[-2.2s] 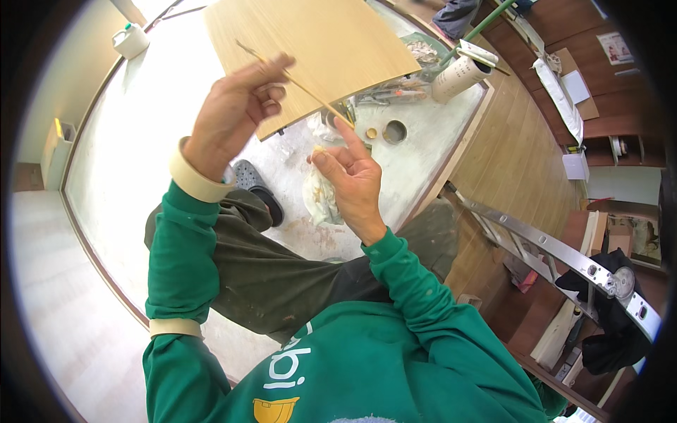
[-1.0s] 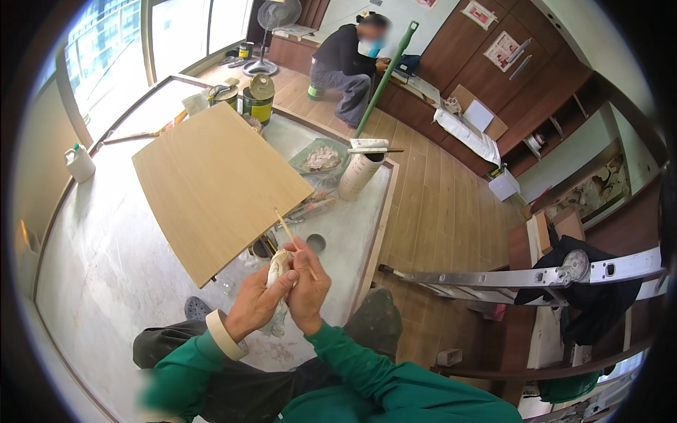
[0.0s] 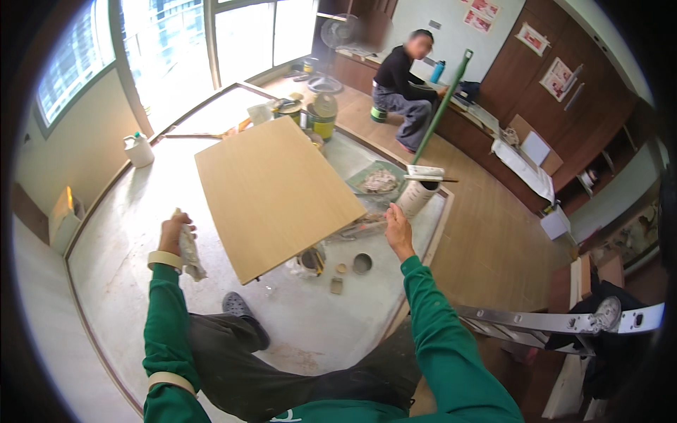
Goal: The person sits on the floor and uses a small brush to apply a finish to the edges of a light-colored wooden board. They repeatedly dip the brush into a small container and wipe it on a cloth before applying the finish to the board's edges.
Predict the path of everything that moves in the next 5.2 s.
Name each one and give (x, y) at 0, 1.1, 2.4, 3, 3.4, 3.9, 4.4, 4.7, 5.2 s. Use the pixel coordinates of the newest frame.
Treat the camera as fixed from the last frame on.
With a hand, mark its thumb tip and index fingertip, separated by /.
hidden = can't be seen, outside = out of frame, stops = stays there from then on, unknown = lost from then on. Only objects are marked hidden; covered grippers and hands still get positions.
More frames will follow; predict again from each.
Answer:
thin wooden paintbrush: hidden hidden (389, 282) (382, 318) (353, 295) (348, 287) stops
stained white cloth: (188, 250) (204, 266) (175, 226) (183, 225) (185, 249) (184, 254) (196, 244) stops
light wooden board: (273, 194) (264, 198) (271, 227) stops
left hand: (185, 216)/(187, 218) (210, 235)/(212, 233) (164, 191)/(167, 193) (170, 189)/(178, 184) (179, 199)/(180, 198) (187, 204)/(186, 208) (197, 210)/(196, 215) stops
right hand: (388, 208)/(389, 204) (341, 207)/(355, 199) (390, 248)/(387, 246) (390, 292)/(375, 295) (355, 290)/(351, 290) (347, 284)/(346, 284) (344, 284)/(343, 285) (343, 286)/(340, 286) (348, 285)/(347, 286)

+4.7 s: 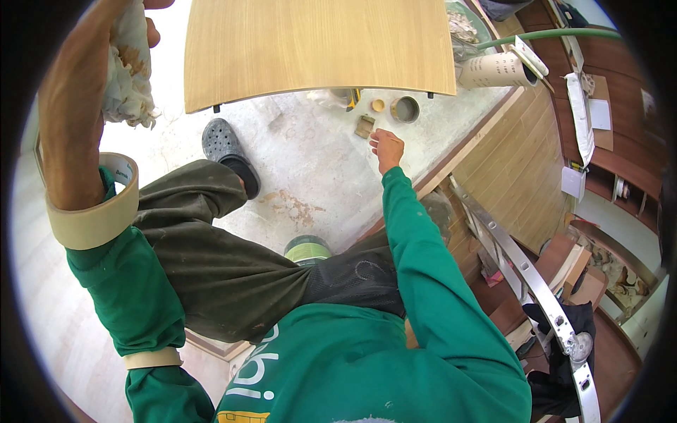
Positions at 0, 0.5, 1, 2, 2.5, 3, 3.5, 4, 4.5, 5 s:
thin wooden paintbrush: (377, 135) (383, 137) (384, 140) (360, 144) (331, 127) (328, 118) stops
stained white cloth: (129, 72) (131, 70) (137, 70) (347, 272) (381, 243) (380, 230) stops
left hand: outside outside outside (425, 333)/(418, 312) (480, 320)/(481, 292) (486, 306)/(486, 281) stops
right hand: (378, 131)/(374, 129) (387, 133)/(383, 132) (390, 137)/(386, 136) (335, 132)/(321, 118) (298, 116)/(284, 105) (295, 107)/(284, 101) (292, 106)/(281, 99) stops

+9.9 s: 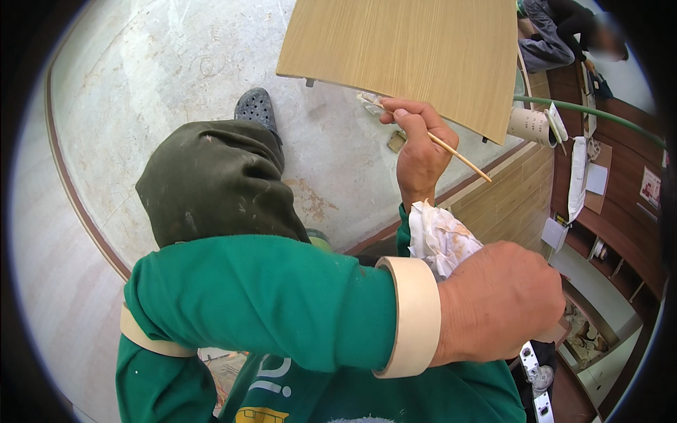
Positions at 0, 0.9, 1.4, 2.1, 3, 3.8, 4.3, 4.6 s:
thin wooden paintbrush: (428, 133) (430, 127) (436, 143) (457, 231) (469, 255) stops
stained white cloth: (442, 240) (413, 243) (404, 232) (332, 150) (363, 117) (362, 118) (358, 115) (321, 119)
left hand: (520, 313)/(521, 294) (494, 316)/(480, 293) (504, 293)/(488, 267) (328, 93)/(329, 99) (347, 71)/(352, 71) (343, 72)/(347, 72) (335, 72)/(339, 75) (296, 80)/(300, 82)
right hand: (403, 112)/(389, 104) (407, 106)/(393, 98) (411, 124)/(397, 115) (449, 216)/(441, 205) (465, 242)/(461, 233) (464, 238)/(459, 230) stops

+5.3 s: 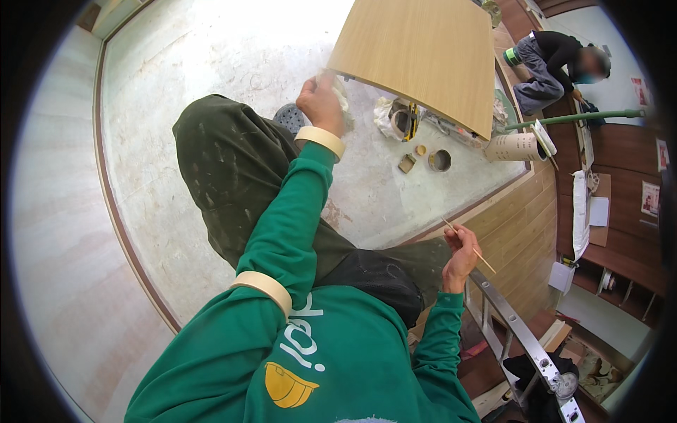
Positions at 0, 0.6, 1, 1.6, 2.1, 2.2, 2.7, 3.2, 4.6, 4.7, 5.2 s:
thin wooden paintbrush: (469, 245) (469, 241) (471, 253) (499, 322) (495, 305) (500, 301) (467, 202) (460, 194) (415, 180) (416, 183) (440, 186)
stained white cloth: (340, 102) (328, 99) (278, 111) (346, 107) (339, 17) outside (519, 111) (461, 165) (407, 177) (406, 178) (415, 189)
left hand: (329, 70)/(329, 72) (313, 70)/(317, 73) (263, 65)/(265, 63) (333, 52)/(343, 51) outside unknown
right hand: (461, 231)/(455, 224) (462, 228)/(456, 221) (467, 238)/(462, 228) (505, 309)/(503, 292) (500, 291)/(497, 273) (504, 284)/(500, 266) (463, 185)/(458, 180) (454, 180)/(450, 177) (411, 173)/(406, 172) (412, 175)/(407, 174) (436, 176)/(429, 174)

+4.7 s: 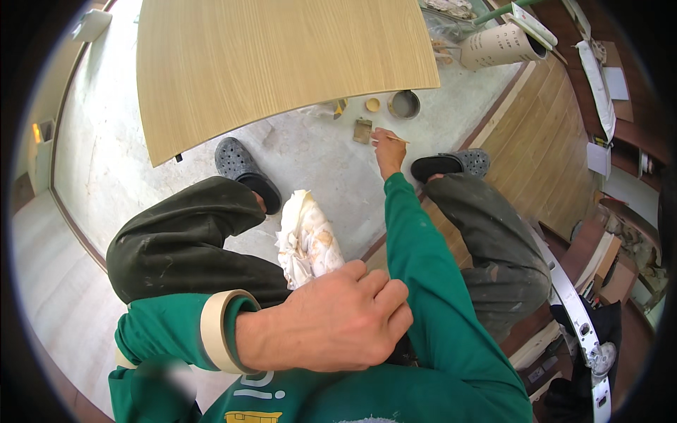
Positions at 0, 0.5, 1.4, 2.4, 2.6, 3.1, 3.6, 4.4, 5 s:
thin wooden paintbrush: (388, 137) (409, 147) (288, 146) (281, 147) (277, 146) (282, 146) (283, 142) (288, 142) (289, 140)
stained white cloth: (309, 242) (326, 252) (324, 325) (325, 319) (323, 318) stops
left hand: (378, 330)/(384, 312) (388, 346)/(392, 325) outside outside outside outside outside outside outside
right hand: (378, 130)/(374, 130) (397, 138)/(389, 136) (252, 143)/(240, 137) (244, 141)/(235, 137) (242, 141)/(233, 137) (245, 141)/(235, 137) (247, 137)/(237, 133) stops

